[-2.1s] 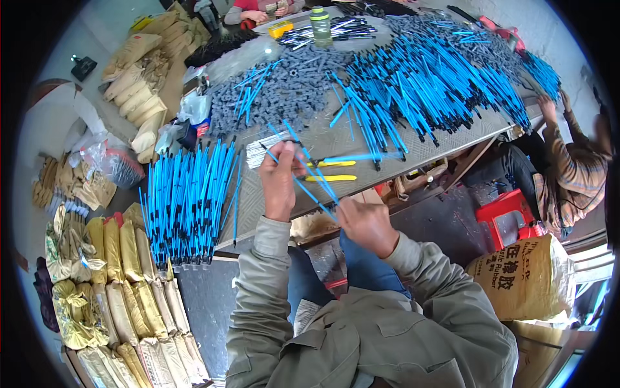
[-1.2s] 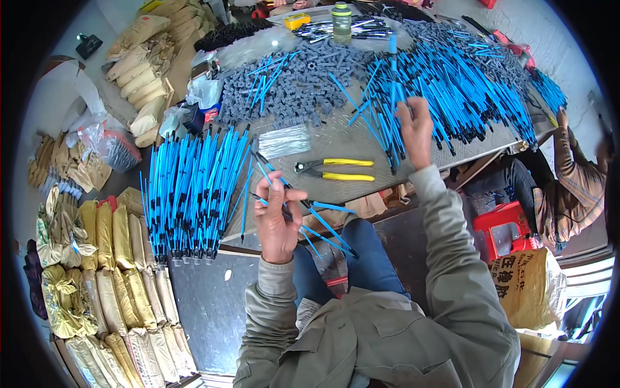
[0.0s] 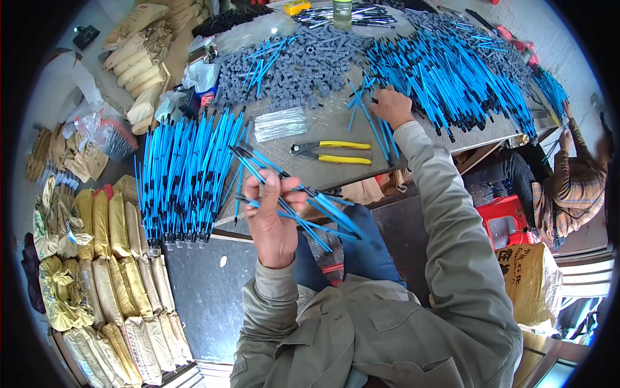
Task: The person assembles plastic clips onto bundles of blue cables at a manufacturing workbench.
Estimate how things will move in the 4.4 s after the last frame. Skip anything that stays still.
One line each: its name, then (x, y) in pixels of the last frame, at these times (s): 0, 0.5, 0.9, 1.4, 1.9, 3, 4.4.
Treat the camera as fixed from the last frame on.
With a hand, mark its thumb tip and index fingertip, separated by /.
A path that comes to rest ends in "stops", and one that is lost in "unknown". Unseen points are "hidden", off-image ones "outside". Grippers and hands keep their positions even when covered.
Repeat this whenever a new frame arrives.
bundle of blue rods with black joints: (293, 197) (290, 203) (291, 183) (304, 226) (285, 210) (304, 205) (298, 209)
blue hinged rod: (376, 121) (418, 146) (316, 177) hidden hidden hidden hidden
blue hinged rod: hidden hidden hidden (385, 105) (424, 179) hidden hidden
left hand: (257, 178)/(274, 177) (275, 182)/(297, 177) (292, 178)/(306, 172) (299, 199)/(305, 203) (285, 188)/(291, 183) (307, 193)/(319, 184) (296, 204)/(309, 195)
right hand: (373, 105)/(378, 100) (423, 124)/(427, 125) (338, 193)/(339, 187) (377, 89)/(384, 84) (427, 179)/(433, 164) (400, 122)/(408, 118) (386, 100)/(389, 105)

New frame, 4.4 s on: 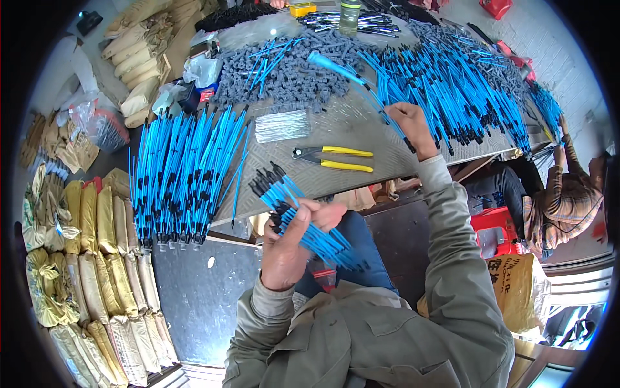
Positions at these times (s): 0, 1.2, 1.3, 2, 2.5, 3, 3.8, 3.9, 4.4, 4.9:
bundle of blue rods with black joints: (302, 215) (298, 201) (292, 197) (319, 218) (333, 231) (314, 222) (298, 206) (309, 207) (302, 232) (331, 232)
blue hinged rod: hidden hidden hidden hidden (384, 94) (374, 116) (403, 173) (359, 186) (326, 197) hidden
left hand: (301, 210)/(313, 202) (300, 181)/(303, 178) (296, 184)/(298, 180) (330, 220)/(339, 208) (343, 222)/(349, 213) (326, 212)/(332, 203) (303, 184)/(308, 174) (313, 188)/(318, 179) (307, 221)/(309, 212) (351, 246)/(354, 231)
right hand: (387, 109)/(389, 114) (367, 203)/(359, 203) (371, 189)/(363, 188) (402, 90)/(412, 90) (380, 74)/(378, 77) (368, 101)/(378, 97) (411, 195)/(418, 187) (378, 206)/(385, 199) (344, 166)/(344, 147) (356, 239)/(354, 226)

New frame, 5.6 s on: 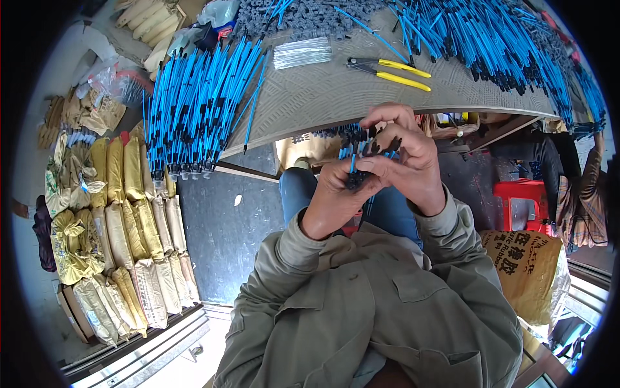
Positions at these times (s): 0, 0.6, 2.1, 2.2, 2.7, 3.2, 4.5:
bundle of blue rods with black joints: (363, 155) (330, 144) (310, 114) (308, 113) (305, 114) (307, 109) (307, 115)
thin metal wire: hidden hidden hidden hidden (329, 57) (316, 96) (307, 98)
left hand: (381, 181)/(385, 170) (368, 187)/(378, 154) (328, 136)/(333, 121) (323, 125)/(330, 110) (305, 115)/(322, 104) (305, 122)/(316, 104) (299, 123)/(305, 114)
right hand: (363, 169)/(374, 155) (357, 185)/(324, 176) (301, 47)/(306, 47) (303, 47)/(307, 48) (331, 63)/(326, 61) (353, 103)/(332, 88) (332, 105)/(325, 90)

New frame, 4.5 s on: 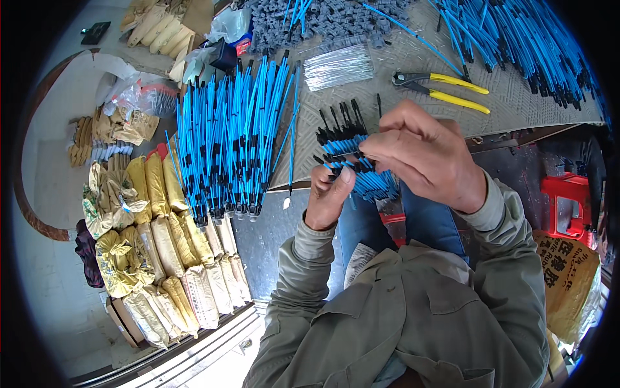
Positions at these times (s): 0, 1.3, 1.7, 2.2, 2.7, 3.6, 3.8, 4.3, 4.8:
thin metal wire: hidden hidden hidden hidden (341, 65) (378, 119) stops
left hand: (346, 170)/(352, 155) (341, 171)/(332, 168) (353, 179)/(334, 170) (368, 183)/(360, 162) (378, 186)/(384, 162) (367, 179)/(372, 168) (368, 178)/(372, 168) (367, 178)/(373, 166) (371, 177)/(380, 170)
right hand: (384, 158)/(375, 146) (386, 161)/(372, 149) (381, 157)/(368, 145) (378, 157)/(363, 145) (338, 66)/(341, 62) (411, 121)/(391, 116) (414, 125)/(384, 112) (418, 129)/(386, 112) (423, 128)/(388, 112)

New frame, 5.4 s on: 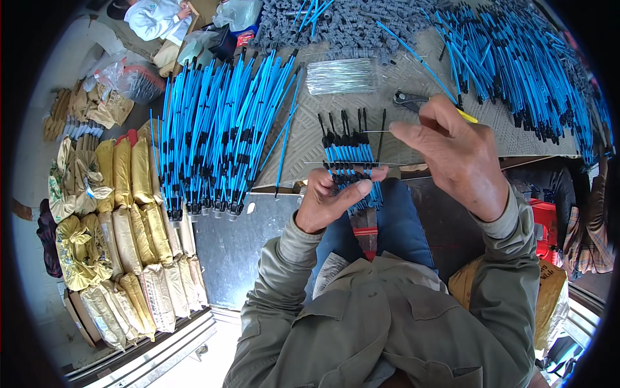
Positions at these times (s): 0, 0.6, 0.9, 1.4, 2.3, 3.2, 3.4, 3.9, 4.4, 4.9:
thin metal wire: (351, 163) (354, 167) (353, 169) (355, 166) (352, 172) (351, 173) (351, 173) (350, 172) (350, 172) (353, 183)
thin metal wire: (389, 131) (384, 134) (384, 141) (369, 138) (362, 144) (350, 144) (346, 143) (344, 143) (342, 143) (339, 150)
left hand: (368, 187)/(378, 174) (371, 190)/(379, 176) (368, 190)/(377, 172) (369, 189)/(377, 172) (367, 192)/(377, 173) (368, 193)/(378, 175) (366, 192)/(375, 174) (365, 190)/(375, 174) (365, 192)/(373, 172) (365, 201)/(373, 181)
right hand: (427, 146)/(405, 128) (419, 149)/(400, 135) (401, 152)/(398, 138) (370, 154)/(362, 138) (375, 150)/(367, 144) (356, 157)/(362, 140) (351, 156)/(354, 136) (357, 158)/(349, 137) (357, 151)/(349, 136) (349, 150)/(342, 140)

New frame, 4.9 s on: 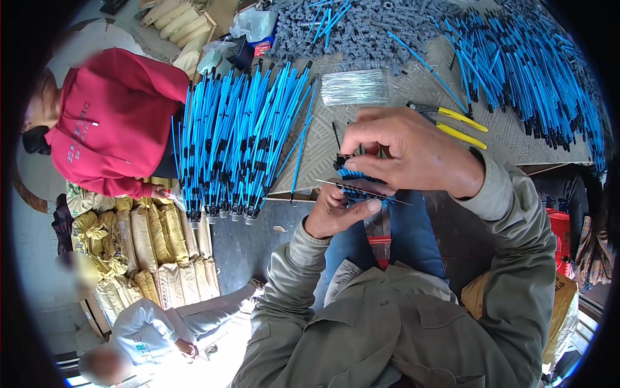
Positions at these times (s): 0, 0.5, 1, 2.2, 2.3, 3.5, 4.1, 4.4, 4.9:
bundle of blue rods with black joints: (360, 182) (358, 178) (355, 182) (359, 168) (360, 169) (362, 196) (368, 200) (368, 194) (366, 193)
thin metal wire: (363, 191) (357, 178) (352, 182) (361, 170) (362, 170) (367, 216) (361, 208) (360, 197) (361, 189)
thin metal wire: (349, 160) (344, 155) (340, 162) (362, 145) (364, 146) hidden hidden hidden hidden
left hand: (375, 209)/(383, 190) (362, 206)/(370, 177) (347, 210)/(360, 177) (379, 196)/(383, 181) (380, 195)/(383, 180) (370, 226)/(382, 198) (351, 244)/(367, 203) (323, 251)/(324, 205) (349, 225)/(366, 165)
right hand: (358, 160)/(352, 151) (357, 162)/(339, 151) (352, 168)/(333, 158) (387, 149)/(401, 148) (395, 152)/(408, 151) (367, 185)/(347, 158) (360, 176)/(343, 152) (359, 171)/(342, 147) (359, 150)/(343, 124)

